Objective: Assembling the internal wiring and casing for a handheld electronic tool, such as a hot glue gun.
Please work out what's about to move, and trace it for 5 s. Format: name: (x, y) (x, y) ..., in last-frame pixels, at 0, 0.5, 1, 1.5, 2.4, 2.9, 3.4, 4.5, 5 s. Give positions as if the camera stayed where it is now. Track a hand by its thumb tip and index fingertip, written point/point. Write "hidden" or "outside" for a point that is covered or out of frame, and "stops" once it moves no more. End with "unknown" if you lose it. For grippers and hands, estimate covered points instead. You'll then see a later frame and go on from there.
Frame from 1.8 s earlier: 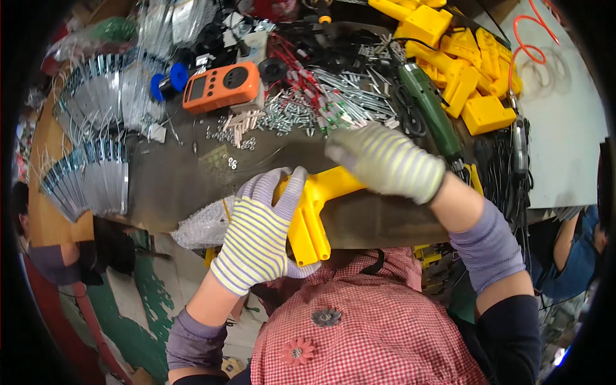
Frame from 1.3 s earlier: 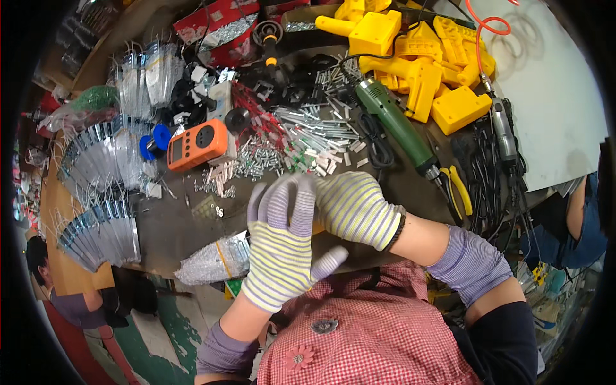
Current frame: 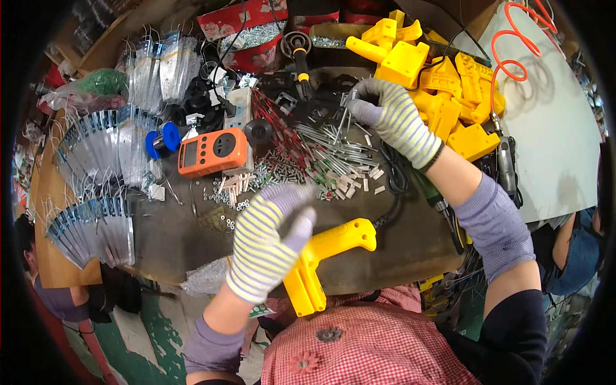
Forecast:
long silver screws: (345, 121) (343, 243) (316, 256) (305, 239) (305, 239) (305, 239) (305, 239) (305, 239) hidden
small silver screws: hidden hidden hidden (266, 162) (323, 216) (300, 210) (327, 266) (341, 307) (353, 263)
left hand: (301, 215)/(306, 193) (292, 223)/(299, 216) (322, 241)/(331, 227) (245, 184)/(245, 178) (292, 251)/(297, 238) (289, 228)/(282, 214) (288, 277)/(288, 269) (341, 318)/(337, 312) (340, 239)/(343, 226)
right hand: (346, 110)/(348, 104) (347, 237)/(345, 213) (333, 271)/(334, 262) (281, 175)/(281, 169) (323, 215)/(321, 209) (300, 217)/(298, 198) (326, 274)/(323, 264) (345, 299)/(325, 269) (386, 346)/(368, 336)

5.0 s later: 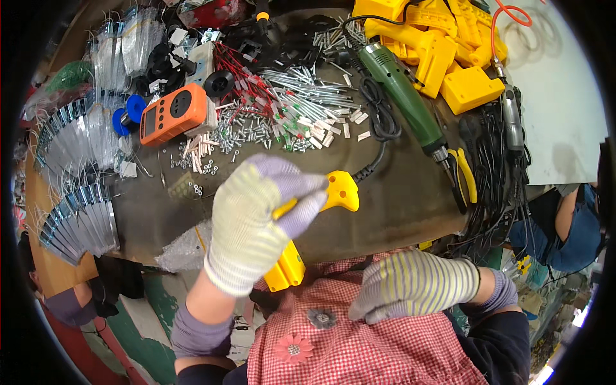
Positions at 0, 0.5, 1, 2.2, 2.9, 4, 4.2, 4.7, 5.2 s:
yellow corded tool with bubble-wrapped blade: (285, 214) (287, 229) (288, 218) (290, 213) (282, 215) (279, 210) (288, 210) (312, 174) (311, 155)
green electric screwdriver: (402, 97) (402, 97) (396, 89) (431, 105) (506, 165) (492, 167) (479, 150) (441, 121) (431, 101)
small silver screws: (329, 228) (339, 178) hidden hidden hidden hidden hidden hidden hidden
left hand: (310, 199)/(313, 183) (317, 184)/(326, 169) (324, 213)/(333, 158) (332, 208)/(320, 172) (333, 204)/(325, 171) (333, 203)/(325, 157) (338, 203)/(329, 177) (355, 173)/(346, 144) (352, 144)/(350, 138)
right hand: (374, 326)/(353, 314) (350, 205)/(349, 195) (404, 121)/(409, 77) (358, 170)/(336, 106) (483, 203)/(395, 110) (465, 219)/(396, 96) (465, 169)/(410, 124) (443, 135)/(397, 92) (431, 113)/(405, 101)

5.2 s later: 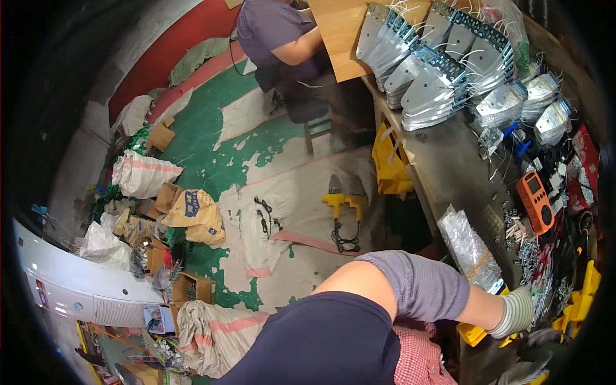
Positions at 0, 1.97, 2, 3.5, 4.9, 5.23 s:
yellow corded tool with bubble-wrapped blade: (496, 300) (497, 303) (498, 303) (479, 315) stops
green electric screwdriver: hidden hidden hidden (509, 370) (530, 360) (531, 355)
left hand: (507, 327)/(509, 323) (484, 301)/(513, 306) (482, 301)/(514, 307) (452, 319)/(490, 283) (448, 318)/(481, 280) (450, 322)/(480, 281)

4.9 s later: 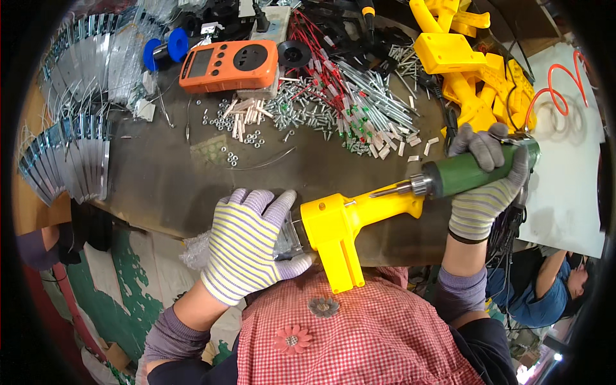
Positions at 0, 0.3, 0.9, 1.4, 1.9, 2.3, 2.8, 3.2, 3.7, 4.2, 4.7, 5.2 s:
yellow corded tool with bubble-wrapped blade: (329, 220) (334, 225) (344, 229) (345, 225) (346, 225) (348, 223) (347, 223) (328, 211) (326, 219) (321, 220) (307, 193) (281, 159)
green electric screwdriver: (469, 170) (461, 169) (461, 166) (452, 167) (447, 164) (446, 163) (444, 163) (530, 143) (266, 153) (275, 177) (542, 125) (494, 171)
left hand: (306, 261)/(287, 194) (311, 262)/(288, 196) (309, 266)/(288, 201) (314, 261)/(293, 197) (314, 263)/(295, 196) (315, 263)/(296, 195) (313, 262)/(297, 195) (312, 253)/(301, 188) (307, 247)/(310, 207) (311, 249)/(310, 200) (296, 241)/(297, 180) (285, 223)/(275, 144)
right hand: (526, 149)/(506, 132) (520, 144)/(498, 130) (515, 140)/(494, 132) (504, 145)/(486, 137) (496, 136)/(482, 131) (493, 135)/(479, 129) (494, 136)/(479, 127) (508, 165)/(434, 140) (248, 268)/(220, 149) (253, 271)/(259, 155) (521, 147)/(548, 119) (451, 115)/(497, 66)

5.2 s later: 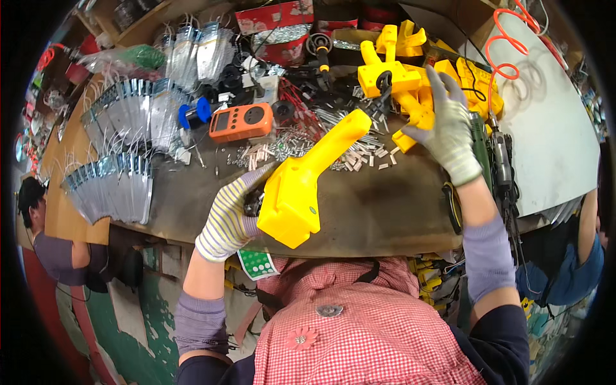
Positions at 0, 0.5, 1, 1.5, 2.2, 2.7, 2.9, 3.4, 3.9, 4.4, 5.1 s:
yellow corded tool with bubble-wrapped blade: (292, 193) (217, 300) (209, 308) (219, 316) (219, 316) (219, 316) (219, 316) (219, 316) (219, 316) (219, 316) hidden
bubble-wrapped heating blade with white wires: hidden hidden hidden hidden hidden hidden hidden (165, 107) (167, 105) (238, 173) (278, 218)
yellow casing with box-shaped head: (385, 77) (385, 77) (385, 77) (385, 77) (385, 77) (385, 77) (385, 77) (385, 77) (385, 77) (385, 80) (409, 65)
left hand: (286, 216)/(276, 166) (126, 309)/(168, 266) (197, 309)/(192, 304) (286, 316)/(285, 314) (287, 325)/(286, 322) (272, 314)/(270, 308) (197, 262)/(192, 254) (181, 100)/(166, 105) (168, 105)/(162, 106) (221, 191)/(230, 162) (306, 251)/(309, 222)
right hand: (413, 125)/(431, 70) (202, 198)/(203, 180) (289, 276)/(279, 263) (317, 245)/(310, 240) (316, 237)/(312, 234) (314, 246)/(304, 248) (327, 249)/(318, 251) (353, 239)/(345, 232) (307, 130)/(305, 126) (375, 88)/(370, 84) (350, 86)/(354, 76)

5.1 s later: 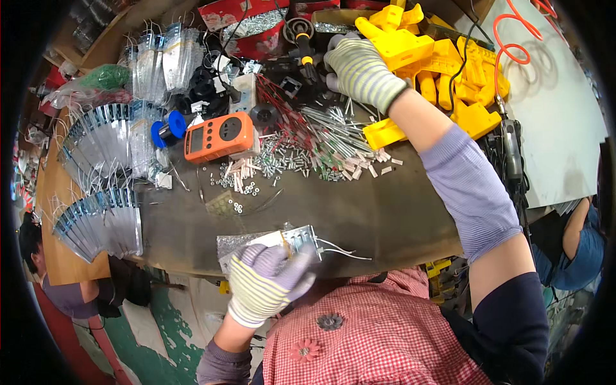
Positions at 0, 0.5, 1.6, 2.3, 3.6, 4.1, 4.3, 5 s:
bubble-wrapped heating blade with white wires: (269, 250) (260, 259) (263, 258) (260, 261) (283, 260) stops
yellow plastic handle casing: hidden hidden hidden (458, 50) (248, 191) (266, 187) (270, 180) (304, 187)
yellow casing with box-shaped head: (399, 48) (341, 88) stops
black plastic collar: (332, 65) hidden (313, 256) (311, 256) (322, 247) (322, 247) (322, 247) hidden
long silver screw: hidden hidden hidden hidden hidden hidden (393, 59) (332, 192)
left hand: (306, 276)/(304, 249) (335, 253)/(343, 244) (327, 269)/(315, 211) (326, 273)/(314, 224) (257, 227)/(247, 199) (264, 236)/(264, 195) (279, 232)/(259, 197) (301, 224)/(278, 180)
right hand: (331, 77)/(335, 65) (373, 246)/(372, 230) (379, 181)/(380, 170) (461, 54)/(466, 49) (377, 69)/(381, 70) (383, 66)/(388, 65) (401, 66)/(407, 68) (360, 190)/(359, 175)

